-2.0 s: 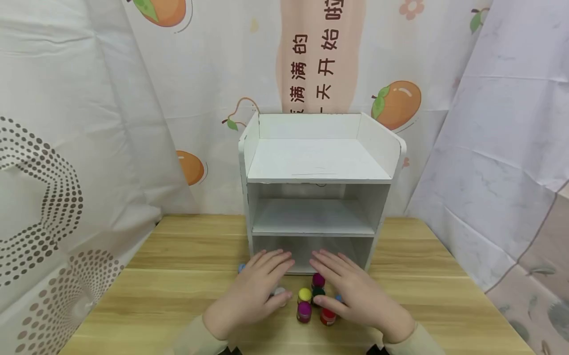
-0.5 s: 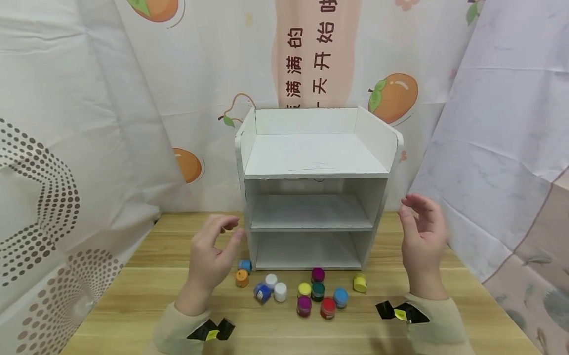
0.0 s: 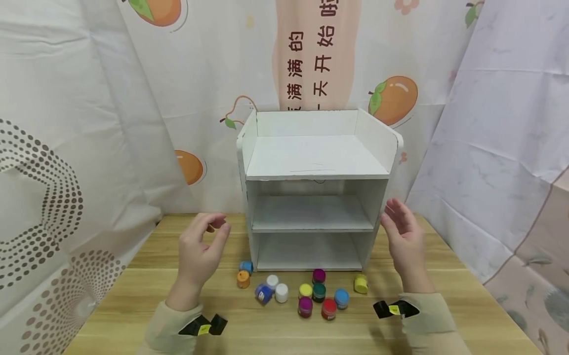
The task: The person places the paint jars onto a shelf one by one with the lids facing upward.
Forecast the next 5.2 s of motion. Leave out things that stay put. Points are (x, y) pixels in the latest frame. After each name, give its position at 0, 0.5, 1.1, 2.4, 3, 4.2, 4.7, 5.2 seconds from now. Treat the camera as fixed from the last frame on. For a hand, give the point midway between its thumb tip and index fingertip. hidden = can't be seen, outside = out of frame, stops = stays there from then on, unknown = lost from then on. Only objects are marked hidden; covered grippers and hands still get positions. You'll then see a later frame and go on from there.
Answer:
left hand: (231, 224) (226, 221) (235, 231) (250, 279) (248, 281) (244, 288) stops
right hand: (395, 208) (382, 213) stops

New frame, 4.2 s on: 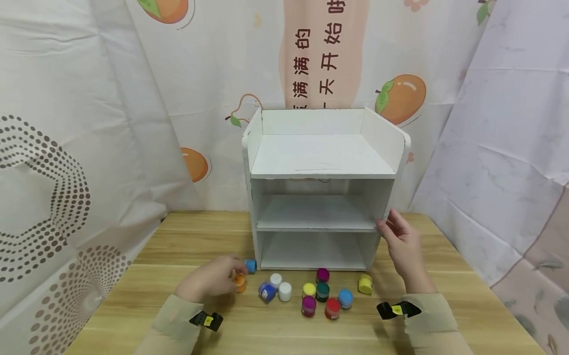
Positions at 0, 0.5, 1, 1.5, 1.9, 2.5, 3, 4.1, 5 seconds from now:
orange paint jar: (240, 283) (242, 285) (241, 284) (242, 285) (241, 285) (240, 283) (241, 283) (241, 269) (272, 242)
left hand: (248, 286) (246, 287) (245, 288) (246, 288) (247, 285) (249, 286) (248, 290) (251, 275) (281, 243)

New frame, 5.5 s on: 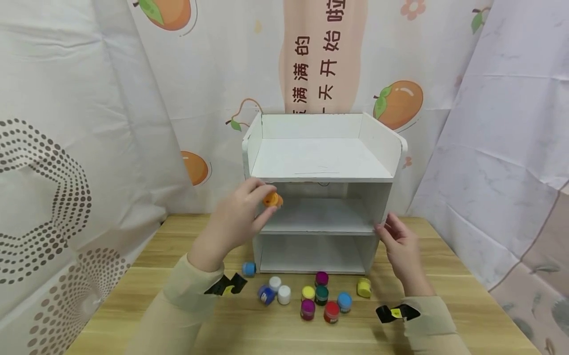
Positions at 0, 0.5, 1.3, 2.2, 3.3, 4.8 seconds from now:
orange paint jar: (273, 200) (270, 175) (276, 155) (272, 162) stops
left hand: (281, 201) (277, 174) (280, 156) (272, 160) (275, 160) (236, 206)

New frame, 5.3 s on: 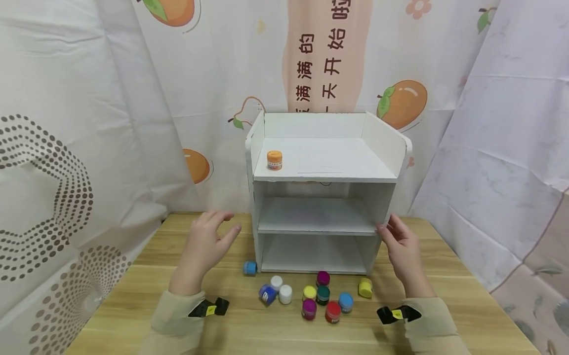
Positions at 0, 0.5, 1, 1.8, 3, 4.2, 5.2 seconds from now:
light blue paint jar: (250, 267) (250, 267) (250, 267) (250, 267) (241, 254) (242, 262) (235, 271)
left hand: (241, 223) (249, 239) (254, 256) (253, 272) (242, 260) (246, 267) (240, 274)

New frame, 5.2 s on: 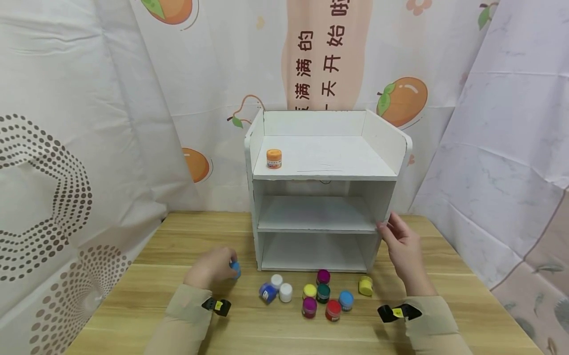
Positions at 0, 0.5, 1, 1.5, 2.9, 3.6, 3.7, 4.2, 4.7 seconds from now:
left hand: (240, 273) (239, 255) (242, 258) (240, 267) (238, 268) (240, 270) (241, 270) (241, 269) (244, 263)

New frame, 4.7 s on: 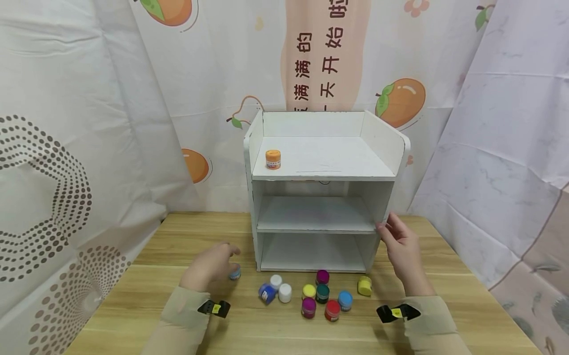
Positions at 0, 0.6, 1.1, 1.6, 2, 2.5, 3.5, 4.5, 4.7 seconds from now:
light blue paint jar: (235, 271) (235, 270) (235, 270) (236, 266) (238, 260) (240, 258) (264, 245) (291, 198) (293, 186)
left hand: (243, 264) (241, 272) (242, 273) (242, 271) (247, 266) (249, 263) (273, 246) (299, 199) (301, 186)

